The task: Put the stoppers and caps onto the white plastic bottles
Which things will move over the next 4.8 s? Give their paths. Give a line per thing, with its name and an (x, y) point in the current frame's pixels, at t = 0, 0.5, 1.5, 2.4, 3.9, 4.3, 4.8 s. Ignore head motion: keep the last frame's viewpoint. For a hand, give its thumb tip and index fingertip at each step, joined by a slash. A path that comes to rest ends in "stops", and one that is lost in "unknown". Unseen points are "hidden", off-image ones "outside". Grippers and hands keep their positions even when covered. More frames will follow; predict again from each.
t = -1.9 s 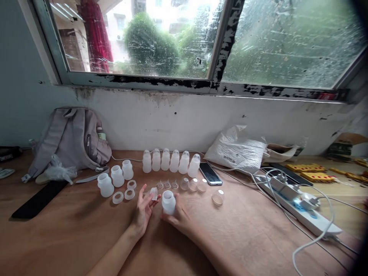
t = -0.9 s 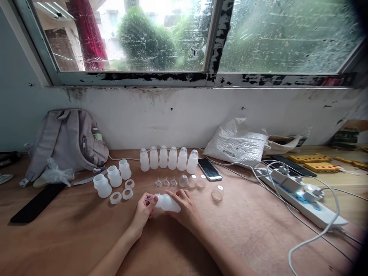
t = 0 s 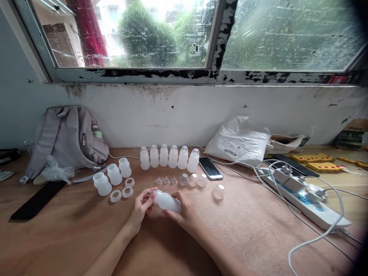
white plastic bottle: (168, 202) (170, 214) (163, 229) (157, 212) (169, 222) (169, 221) (171, 218)
white collar with clear nipple: (156, 196) (156, 198) (150, 206) (157, 191) (177, 212) (176, 211) (165, 199)
clear dome cap: (218, 192) (218, 192) (218, 192) (218, 182) (179, 207) (176, 206) (165, 195)
left hand: (155, 195)/(157, 192) (151, 194)/(154, 192) (157, 203)/(160, 206) (154, 197)/(163, 197) (179, 228)/(171, 211) (178, 227)/(169, 212) (178, 225)/(173, 204)
right hand: (166, 211)/(170, 200) (169, 199)/(160, 212) (158, 227)/(154, 225) (214, 178)/(212, 177) (181, 194)/(177, 202) (179, 194)/(176, 204) (176, 195)/(170, 194)

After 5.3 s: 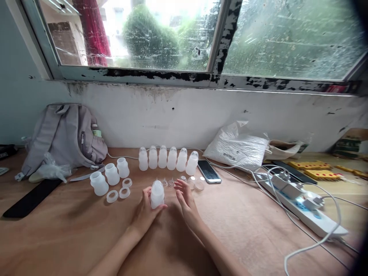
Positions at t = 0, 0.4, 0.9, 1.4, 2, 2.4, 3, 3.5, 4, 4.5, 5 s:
white plastic bottle: (157, 204) (150, 193) (135, 167) (134, 166) (133, 163) stops
white collar with clear nipple: (153, 190) (146, 181) (135, 157) (133, 156) stops
clear dome cap: (152, 185) (145, 177) (135, 154) (133, 152) stops
white screw ring: (125, 193) (125, 193) (125, 193) (125, 193) (125, 193) (125, 193) (161, 190) (159, 192) (164, 197) (166, 200) (167, 201)
clear nipple stopper: (172, 183) (172, 183) (172, 183) (172, 183) (172, 183) (172, 183) (171, 186) (163, 192) (164, 196) (166, 200) (167, 200)
right hand: (178, 191)/(177, 181) (177, 193)/(176, 185) (175, 194)/(173, 188) (173, 194)/(171, 191) (171, 197)/(169, 194) (174, 193)/(169, 186) (173, 189)/(171, 183) (168, 196)/(162, 191) (167, 196)/(165, 193) (169, 199)/(169, 198) (170, 200)/(171, 197)

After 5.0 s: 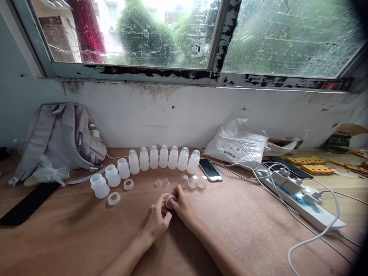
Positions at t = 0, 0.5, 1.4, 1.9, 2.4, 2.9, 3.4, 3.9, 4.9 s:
white plastic bottle: (123, 169) (123, 169) (123, 169) (123, 169) (125, 175) (177, 200) (173, 204) (175, 205) (172, 211)
white screw ring: (171, 202) (170, 200) (157, 189) (124, 190) (114, 192) (153, 196) (160, 199) stops
clear nipple stopper: (170, 201) (166, 196) (154, 188) (152, 190) (150, 192) (148, 195) (156, 198) (157, 199) (155, 196)
left hand: (171, 215)/(173, 198) (166, 195)/(164, 190) (155, 189)/(154, 183) (117, 185)/(122, 189) (108, 187)/(113, 191) (147, 192)/(149, 193) (156, 196)/(157, 196) (157, 201)/(157, 192) (159, 200)/(163, 194)
right hand: (173, 201)/(174, 197) (171, 197)/(174, 197) (169, 196)/(167, 191) (141, 177)/(136, 167) (133, 174)/(131, 171) (173, 201)/(176, 189) (173, 210)/(172, 196) (173, 212)/(172, 197) (168, 218)/(168, 204)

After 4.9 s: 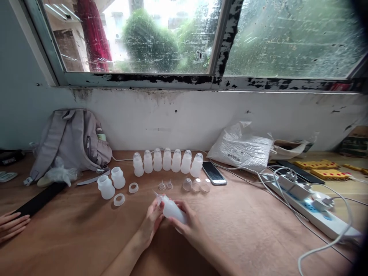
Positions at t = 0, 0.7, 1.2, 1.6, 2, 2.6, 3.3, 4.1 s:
white plastic bottle: (175, 212) (171, 218) (169, 233) (167, 215) (158, 213) (161, 210) (163, 209) (168, 213)
white screw ring: (164, 202) (159, 205) (156, 210) (161, 196) (156, 192) (162, 191) (167, 192) (177, 199)
clear nipple stopper: (159, 197) (154, 199) (150, 202) (158, 187) (155, 185) (163, 183) (170, 184) (182, 193)
clear dome cap: (187, 185) (187, 185) (187, 185) (187, 185) (187, 184) (183, 193) (182, 196) (183, 194)
left hand: (163, 201)/(166, 195) (163, 202)/(166, 199) (163, 208)/(164, 209) (169, 205)/(169, 197) (166, 204)/(163, 203) (165, 202)/(165, 200) (167, 202)/(166, 196) (174, 210)/(172, 200)
right hand: (171, 219)/(171, 206) (166, 226)/(170, 212) (165, 227)/(167, 221) (178, 202)/(172, 201) (186, 189)/(192, 179) (190, 192)/(190, 186) (185, 195)/(183, 187) (188, 192)/(184, 186)

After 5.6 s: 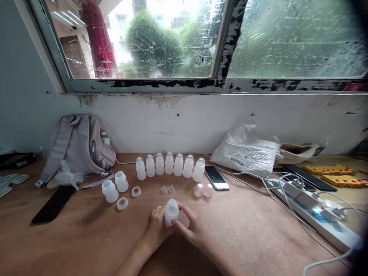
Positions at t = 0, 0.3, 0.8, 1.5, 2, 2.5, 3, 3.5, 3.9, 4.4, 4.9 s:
white plastic bottle: (170, 216) (169, 213) (167, 210) (131, 175) stops
white screw ring: (171, 209) (169, 205) (167, 201) (129, 167) stops
clear dome cap: (172, 205) (169, 200) (167, 197) (129, 164) stops
white screw ring: (136, 192) (136, 192) (136, 192) (136, 192) (136, 192) (138, 193) (162, 202) (166, 205) (171, 208) (171, 209) (174, 207)
clear nipple stopper: (171, 190) (171, 190) (171, 190) (171, 190) (171, 190) (171, 190) (180, 200) (174, 208) (172, 208) (171, 209) (173, 206)
left hand: (178, 223)/(174, 214) (172, 228)/(168, 203) (171, 206)/(169, 192) (133, 166)/(128, 163) (133, 167)/(128, 160) (140, 195)/(140, 191) (161, 203)/(164, 204) (163, 203)/(166, 202) (168, 210)/(170, 202) (169, 216)/(172, 207) (170, 214)/(174, 204)
right hand: (176, 222)/(173, 203) (173, 221)/(169, 205) (173, 220)/(170, 208) (174, 217)/(169, 211) (175, 217)/(170, 212) (173, 204)/(170, 192) (180, 198)/(179, 195) (172, 208)/(175, 206) (173, 209)/(172, 205) (174, 210)/(175, 209) (175, 207)/(177, 207)

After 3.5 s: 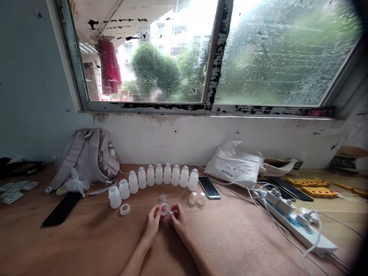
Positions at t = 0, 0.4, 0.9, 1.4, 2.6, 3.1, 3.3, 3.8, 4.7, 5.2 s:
white plastic bottle: (124, 189) (124, 189) (124, 189) (124, 189) (124, 189) (124, 189) (125, 187) (142, 202) (161, 212) (161, 213)
clear nipple stopper: (172, 212) (170, 213) (169, 214) (171, 212) (162, 213) (159, 211) (160, 210) (164, 203) (175, 205) (174, 207)
left hand: (162, 207)/(164, 207) (167, 213)/(168, 207) (167, 219)/(170, 211) (169, 217)/(172, 209) (161, 205)/(163, 213) (141, 196)/(139, 186) (132, 194)/(126, 182) (141, 197)/(140, 195) (164, 218)/(163, 205) (164, 222)/(165, 207)
right hand: (170, 213)/(172, 211) (171, 214)/(170, 210) (171, 214)/(172, 213) (172, 212)/(174, 212) (164, 215)/(168, 224) (165, 217)/(167, 223) (166, 214)/(168, 221) (169, 210)/(170, 216) (177, 204)/(176, 206) (176, 204)/(179, 211)

